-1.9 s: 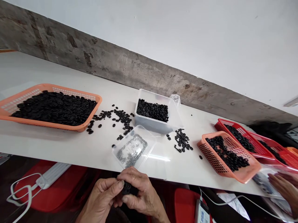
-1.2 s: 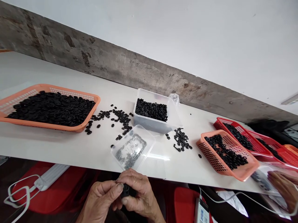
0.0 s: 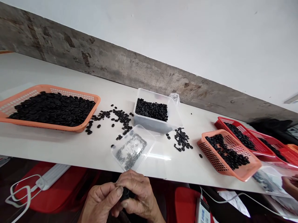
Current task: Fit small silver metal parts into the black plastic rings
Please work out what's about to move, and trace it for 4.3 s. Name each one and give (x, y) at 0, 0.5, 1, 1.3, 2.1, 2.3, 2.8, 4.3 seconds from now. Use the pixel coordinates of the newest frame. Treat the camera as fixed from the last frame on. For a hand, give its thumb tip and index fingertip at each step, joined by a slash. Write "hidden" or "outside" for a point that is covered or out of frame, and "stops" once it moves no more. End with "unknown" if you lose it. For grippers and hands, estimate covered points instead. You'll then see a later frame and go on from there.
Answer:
black plastic ring assembly: (125, 193) (122, 193) (120, 194) (118, 191) (120, 188) (122, 189) (122, 185) (116, 186)
left hand: (122, 186)/(117, 210) (119, 186)/(115, 209) (118, 186)/(113, 208) (115, 185)/(113, 206) (118, 182)/(114, 202) (118, 185)/(117, 203) (119, 182)/(120, 200) (114, 183)/(113, 195)
right hand: (123, 211)/(115, 191) (120, 211)/(111, 190) (118, 212)/(109, 192) (115, 207)/(107, 191) (118, 201)/(110, 181) (119, 201)/(112, 184) (122, 195)/(112, 182) (122, 205)/(116, 178)

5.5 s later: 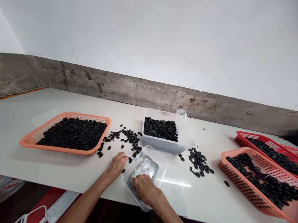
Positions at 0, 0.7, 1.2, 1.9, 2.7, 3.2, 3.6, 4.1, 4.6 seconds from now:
black plastic oval ring: hidden hidden hidden hidden hidden hidden hidden (127, 144) (144, 171)
left hand: (129, 160)/(128, 158) (125, 157)/(124, 155) (125, 144)/(125, 140) (122, 152)/(121, 149) (133, 146)/(133, 142) (124, 139)/(123, 134) (125, 140)/(125, 136) (127, 141)/(127, 142) (144, 170)/(143, 169)
right hand: (141, 184)/(136, 185) (141, 183)/(137, 180) (141, 183)/(138, 174) (142, 175)/(138, 166) (146, 172)/(142, 164) (150, 171)/(144, 170) (148, 175)/(145, 178) (147, 168)/(144, 170) (152, 169)/(148, 171)

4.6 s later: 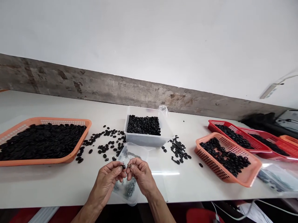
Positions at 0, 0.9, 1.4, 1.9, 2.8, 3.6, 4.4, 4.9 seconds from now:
black plastic oval ring: (123, 167) (110, 167) (107, 169) (108, 172) (121, 178) (117, 183) (114, 190) (109, 181)
left hand: (123, 166)/(123, 165) (113, 167)/(109, 166) (108, 169)/(105, 169) (110, 172)/(109, 169) (122, 179)/(123, 178) (120, 182)/(122, 182) (115, 185)/(119, 195) (107, 179)/(111, 176)
right hand: (130, 163)/(128, 166) (124, 162)/(124, 159) (125, 162)/(126, 159) unknown

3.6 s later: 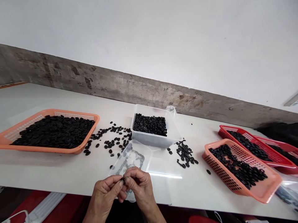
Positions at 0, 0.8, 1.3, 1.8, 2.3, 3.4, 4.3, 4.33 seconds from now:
black plastic oval ring: (123, 180) (120, 187) (115, 177) (120, 184) (131, 181) (133, 178) (135, 185) (135, 186)
black plastic oval cap: hidden hidden hidden hidden hidden (126, 186) (122, 180) (122, 181)
left hand: (126, 179)/(128, 179) (121, 182)/(124, 192) (113, 175)/(117, 173) (107, 174)/(112, 171) unknown
right hand: (126, 177)/(124, 181) (121, 182)/(119, 190) (121, 181)/(119, 181) (124, 180)/(124, 185) (133, 175)/(134, 181) (137, 174)/(136, 175) (137, 182)/(135, 181) (137, 182)/(135, 182)

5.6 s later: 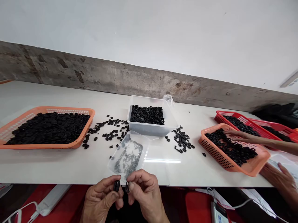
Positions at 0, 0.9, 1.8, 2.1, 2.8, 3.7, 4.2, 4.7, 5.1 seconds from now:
black plastic oval ring: (128, 187) (124, 190) (121, 191) (120, 190) (118, 194) (123, 201) (123, 204) (121, 204) (121, 206)
black plastic oval cap: (117, 185) (117, 188) (118, 192) (117, 191) (116, 194) hidden hidden hidden hidden
left hand: (119, 190)/(119, 176) (119, 192)/(118, 179) (121, 196)/(121, 183) (119, 195)/(120, 182) (116, 194)/(120, 194) (122, 194)/(125, 208) (124, 202)/(123, 220) (123, 201)/outside (122, 202)/outside
right hand: (128, 182)/(127, 182) (125, 188)/(121, 189) (122, 189)/(123, 188) (121, 192)/(121, 188) (120, 197)/(122, 192) (125, 205)/(123, 192) (125, 212)/(124, 197) (123, 209)/(124, 197) (122, 210)/(123, 199)

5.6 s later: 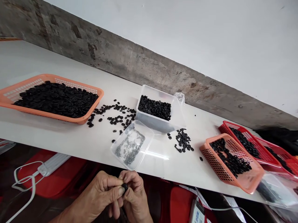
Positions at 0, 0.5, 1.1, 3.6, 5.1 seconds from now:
black plastic oval ring: (125, 187) (121, 179) (119, 180) (114, 185) (110, 181)
left hand: (127, 186)/(123, 208) (120, 176)/(120, 192) (118, 179)/(120, 191) (105, 192)/(108, 173) (102, 187)/(108, 175)
right hand: (127, 192)/(126, 182) (127, 179)/(121, 173) (123, 178)/(119, 179) (116, 188)/(107, 196) (117, 183)/(101, 190)

